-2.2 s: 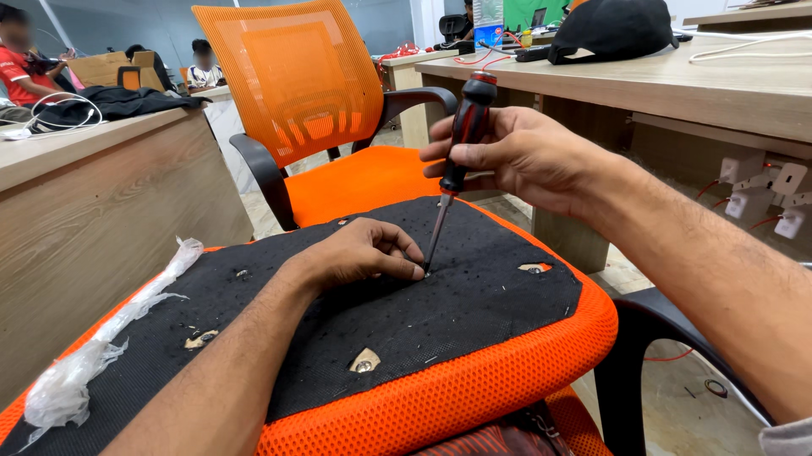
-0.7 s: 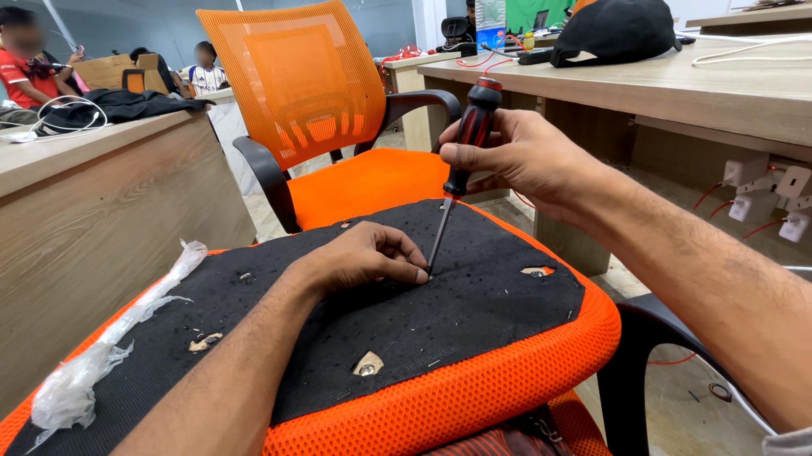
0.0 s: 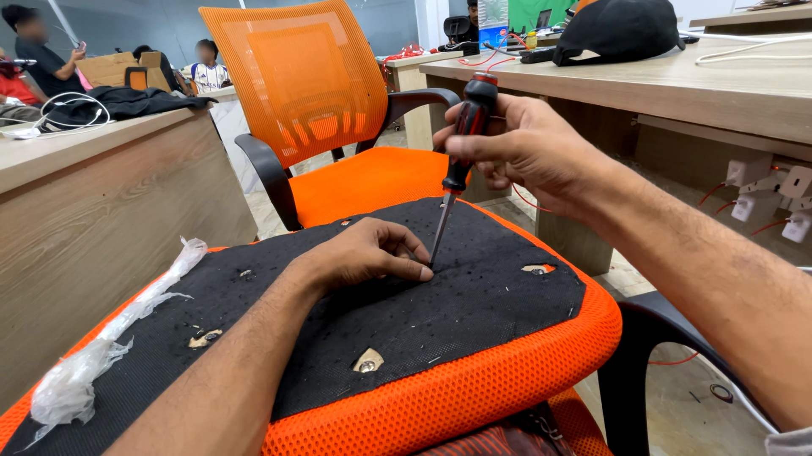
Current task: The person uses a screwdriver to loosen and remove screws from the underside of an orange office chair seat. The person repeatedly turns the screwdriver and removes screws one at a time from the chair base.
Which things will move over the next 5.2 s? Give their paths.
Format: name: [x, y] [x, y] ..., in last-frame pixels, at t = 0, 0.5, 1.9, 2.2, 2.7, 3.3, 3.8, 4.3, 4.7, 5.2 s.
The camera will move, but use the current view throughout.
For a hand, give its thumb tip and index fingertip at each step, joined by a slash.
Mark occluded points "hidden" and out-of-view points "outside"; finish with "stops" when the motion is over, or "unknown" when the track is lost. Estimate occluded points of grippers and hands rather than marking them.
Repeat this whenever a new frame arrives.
red and black screwdriver: [459, 163] [442, 162] [395, 168] [377, 172] [402, 161] [376, 172] [386, 164] [416, 160] [421, 159] [432, 159]
left hand: [427, 276]/[423, 265] [422, 176]/[455, 177] [377, 138]/[417, 155] [397, 151]/[399, 165] [403, 152]/[411, 155] [411, 157]/[421, 159] [390, 139]/[416, 154] [422, 168]/[420, 159] [419, 163]/[441, 166] [419, 169]/[428, 157]
right hand: [455, 149]/[450, 123] [438, 138]/[441, 125] [420, 292]/[428, 265] [421, 292]/[427, 262] [400, 254]/[424, 246] [405, 254]/[411, 242] [406, 255]/[417, 236] [410, 243]/[427, 240] [417, 238]/[421, 237] [428, 234]/[425, 235]

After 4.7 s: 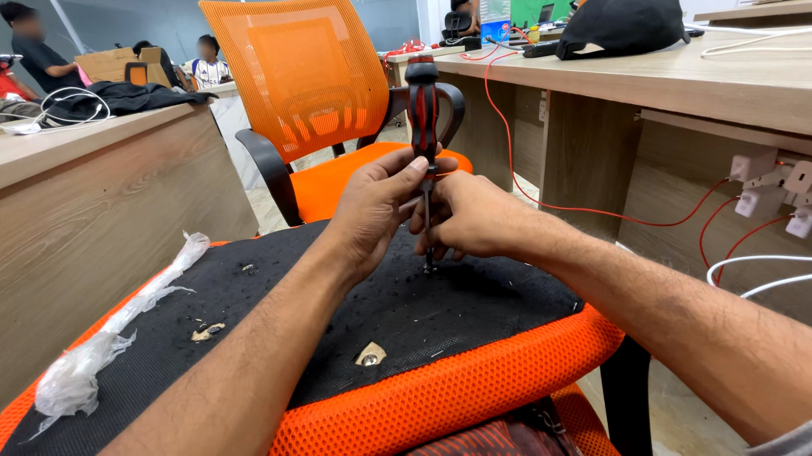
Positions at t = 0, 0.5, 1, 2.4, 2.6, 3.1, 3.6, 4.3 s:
red and black screwdriver: [425, 155] [437, 154] [427, 153] [435, 154] [432, 153] [434, 152] [441, 152] [395, 155]
left hand: [423, 158]/[445, 161] [424, 164]/[432, 153] [433, 167]/[432, 157] [426, 164]/[451, 161] [437, 172]/[436, 165] [435, 166]/[435, 166] [421, 155]/[447, 168] [412, 145]/[435, 164]
right hand: [420, 234]/[424, 233] [432, 230]/[429, 231] [409, 237]/[427, 237] [417, 212]/[418, 224] [418, 215]/[422, 228] [418, 220]/[422, 231] [422, 222]/[419, 231] [412, 224]/[411, 223]

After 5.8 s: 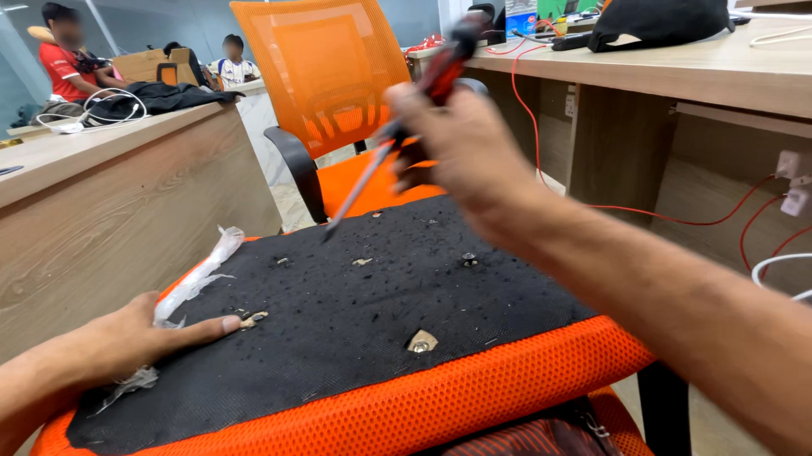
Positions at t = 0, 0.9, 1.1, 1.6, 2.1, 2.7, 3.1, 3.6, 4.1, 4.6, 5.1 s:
red and black screwdriver: [409, 117] [382, 184] [486, 177] [462, 198] [408, 213] [401, 206] [413, 208] [407, 212] [370, 187] stops
left hand: [229, 323]/[160, 327] [257, 345]/[257, 331] [256, 343]/[253, 334] [372, 311]/[359, 291] [364, 299]/[358, 286] [364, 299]/[351, 285] [362, 298]/[352, 282] [365, 296]/[356, 281] [387, 302]/[364, 301] [389, 304]/[390, 285] [393, 304]/[392, 277]
right hand: [402, 91]/[404, 116] [357, 180]/[383, 166] [463, 161]/[485, 161] [446, 181]/[455, 183] [396, 204]/[407, 209] [388, 189]/[403, 200] [401, 197]/[413, 196] [397, 204]/[411, 188] [352, 180]/[376, 169] [351, 187]/[369, 170] [355, 190]/[364, 182]

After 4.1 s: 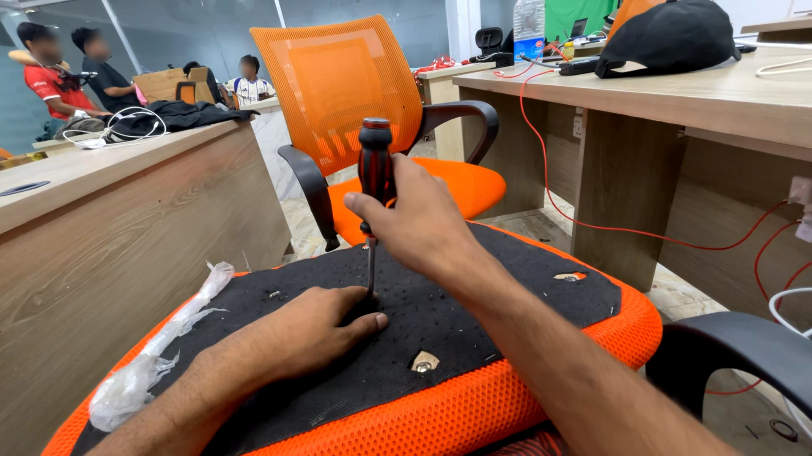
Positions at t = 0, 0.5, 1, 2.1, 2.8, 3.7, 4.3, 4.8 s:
left hand: [387, 320]/[365, 318] [389, 322]/[390, 302] [392, 323]/[394, 295] unknown
right hand: [355, 200]/[379, 189] [355, 205]/[373, 188] [358, 208]/[368, 200] [369, 215]/[383, 199] [368, 208]/[372, 192] [370, 214]/[385, 202] [372, 207]/[380, 193] [363, 206]/[371, 191]

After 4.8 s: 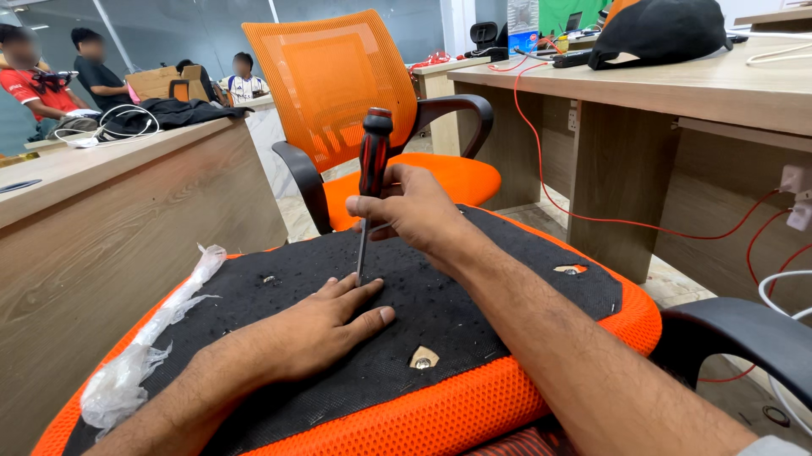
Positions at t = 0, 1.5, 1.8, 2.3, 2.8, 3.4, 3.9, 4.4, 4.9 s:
red and black screwdriver: [369, 194] [331, 199] [362, 197] [363, 198] [347, 198] [365, 199] [373, 190] stops
right hand: [355, 201]/[363, 186] [321, 204]/[318, 187] [337, 204]/[338, 191] [339, 196]/[337, 189] [339, 194]/[340, 190] [342, 201]/[339, 194] [354, 192]/[354, 176] [352, 190]/[355, 177] [357, 192]/[368, 180]

